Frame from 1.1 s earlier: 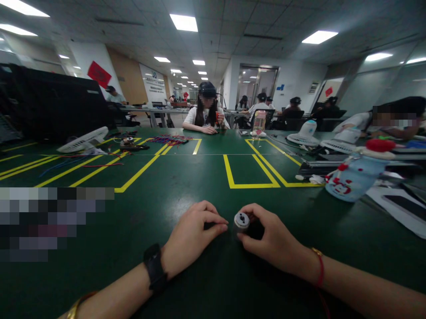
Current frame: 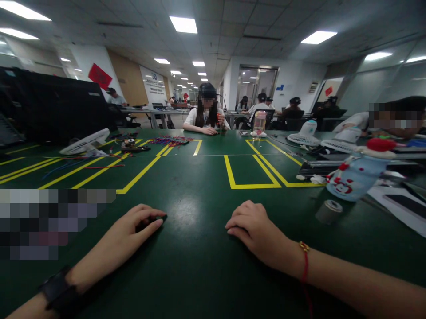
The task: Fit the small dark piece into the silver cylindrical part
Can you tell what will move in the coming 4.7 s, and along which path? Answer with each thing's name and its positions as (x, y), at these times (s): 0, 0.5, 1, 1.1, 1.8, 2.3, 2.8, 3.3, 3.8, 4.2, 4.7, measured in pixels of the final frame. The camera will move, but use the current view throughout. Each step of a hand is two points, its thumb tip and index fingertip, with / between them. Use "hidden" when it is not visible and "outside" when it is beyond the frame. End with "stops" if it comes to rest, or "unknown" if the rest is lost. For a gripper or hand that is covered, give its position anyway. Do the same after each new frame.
silver cylindrical part: (329, 212) (329, 212) (329, 212) (323, 209) (234, 222) (240, 223) (313, 207) (333, 213) (333, 213) (333, 213) (300, 216)
small dark piece: (276, 217) (332, 201) (330, 205) (315, 206) (233, 214) (230, 222) (228, 230) (228, 230) (335, 201) (335, 201) (298, 205)
left hand: (162, 221)/(167, 214) (166, 221)/(169, 214) (164, 222)/(169, 214) (163, 223)/(168, 214) (227, 217)/(233, 212) (231, 230)/(233, 228) (174, 211)/(177, 209) (166, 212)/(168, 213) stops
right hand: (229, 232)/(226, 230) (339, 199)/(334, 201) (333, 207)/(331, 190) (326, 208)/(317, 194) (234, 238)/(230, 211) (242, 236)/(236, 216) (307, 212)/(309, 199) (248, 229)/(239, 210) (336, 199)/(331, 199) (342, 202)/(338, 201) unknown

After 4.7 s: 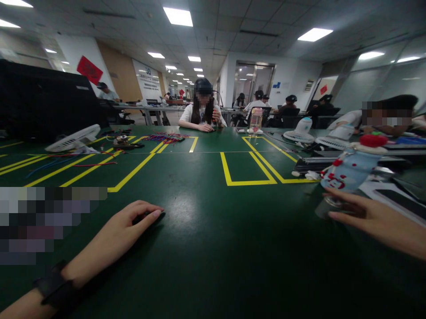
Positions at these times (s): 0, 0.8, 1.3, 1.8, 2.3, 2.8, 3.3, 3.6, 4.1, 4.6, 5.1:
silver cylindrical part: (295, 211) (234, 218) (238, 219) (325, 204) (323, 206) (323, 206) (323, 206) (323, 206) (243, 217) (236, 218) (238, 219)
small dark piece: (294, 201) (233, 210) (228, 218) (225, 226) (279, 211) (331, 197) (327, 194) (300, 198) (245, 207) (234, 210) (236, 211)
left hand: (161, 212)/(165, 212) (225, 211)/(230, 208) (226, 226)/(229, 227) (156, 209)/(160, 206) (160, 213)/(164, 211) (164, 214)/(167, 212) (164, 214)/(168, 213) (164, 215)/(167, 213) (164, 215)/(166, 214) (234, 209)/(238, 210) (237, 208)/(240, 212)

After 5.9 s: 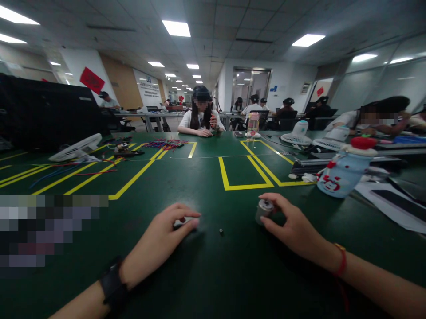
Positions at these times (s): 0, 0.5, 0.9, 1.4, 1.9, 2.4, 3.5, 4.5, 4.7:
silver cylindrical part: (264, 212) (313, 210) (313, 210) (313, 210) (313, 210) (313, 210) (234, 223) (264, 210) (316, 206)
small dark piece: (220, 230) (220, 230) (264, 217) (320, 199) (318, 199) (319, 203) (236, 214) (223, 231) (223, 231)
left hand: (197, 221)/(201, 217) (164, 223)/(167, 223) (161, 225)/(166, 223) (166, 226)/(170, 222) (166, 226)/(170, 223) (166, 226)/(170, 223) (235, 211)/(238, 215) (198, 219)/(201, 214) (162, 216)/(165, 214)
right hand: (265, 220)/(262, 199) (274, 224)/(269, 204) (247, 210)/(244, 209) (321, 199)/(320, 198) (323, 198)/(323, 199) (321, 212)/(313, 192) (234, 237)/(231, 218) (266, 217)/(263, 195) (310, 209)/(312, 194)

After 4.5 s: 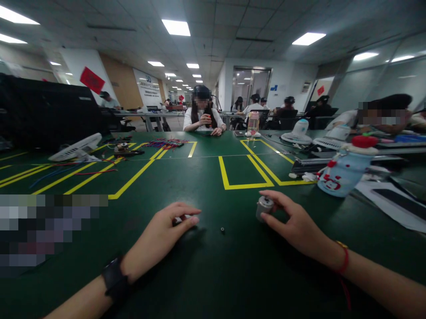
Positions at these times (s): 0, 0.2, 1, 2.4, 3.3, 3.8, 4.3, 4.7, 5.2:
silver cylindrical part: (264, 209) (316, 205) hidden (235, 226) (233, 223) (300, 206) (317, 210) stops
small dark piece: (222, 230) (222, 230) hidden (240, 214) (229, 225) (223, 231) (223, 231) (274, 215) (326, 199)
left hand: (197, 218)/(201, 214) (162, 215)/(165, 213) (165, 219)/(167, 222) (167, 222)/(169, 225) (224, 230)/(227, 228) (172, 217)/(175, 214) (165, 224)/(167, 221) stops
right hand: (266, 216)/(263, 194) (311, 208)/(312, 194) (286, 198)/(283, 195) (244, 230)/(233, 207) (235, 235)/(231, 214) (299, 210)/(299, 194) (248, 236)/(237, 218) (298, 196)/(296, 194) (327, 198)/(326, 199)

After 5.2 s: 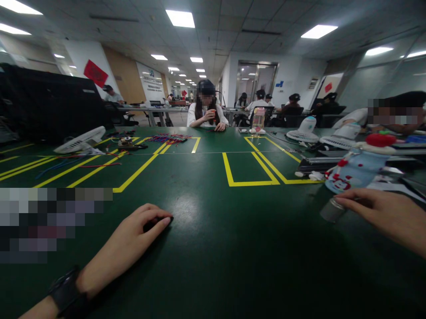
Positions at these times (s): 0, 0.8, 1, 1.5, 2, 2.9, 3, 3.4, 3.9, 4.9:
silver cylindrical part: (332, 210) (234, 223) (234, 222) (240, 222) (283, 209) (353, 214) (353, 214) (353, 214) (353, 214) (238, 225)
small dark piece: (335, 198) (235, 213) (235, 213) (231, 221) (227, 231) hidden hidden hidden (355, 205) (235, 214)
left hand: (170, 220)/(173, 216) (176, 222)/(180, 216) (209, 217)/(214, 210) (226, 222)/(231, 222) (188, 218)/(194, 210) (172, 223)/(175, 219) (172, 223)/(176, 219) (173, 224)/(178, 219) (173, 225)/(177, 220) (231, 213)/(235, 214)
right hand: (337, 198)/(335, 199) (232, 236)/(228, 199) (234, 235)/(234, 212) (238, 235)/(235, 214) (282, 214)/(280, 195) (262, 209)/(259, 208) (288, 200)/(287, 197) unknown

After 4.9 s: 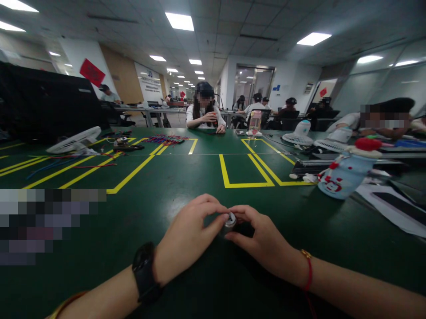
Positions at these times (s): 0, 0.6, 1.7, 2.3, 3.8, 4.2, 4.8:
silver cylindrical part: (230, 225) (230, 224) (362, 212) (363, 214) (363, 214) (349, 208) (224, 220)
small dark piece: (230, 215) (217, 213) (217, 230) (217, 233) hidden hidden (224, 211)
left hand: (224, 214)/(229, 215) (219, 215)/(221, 216) (158, 221)/(163, 221) (168, 224)/(171, 221) (176, 222)/(179, 224) (177, 221)/(179, 224) (196, 219)/(201, 214)
right hand: (228, 238)/(226, 213) (231, 238)/(227, 216) (348, 211)/(366, 196) (221, 239)/(217, 236) unknown

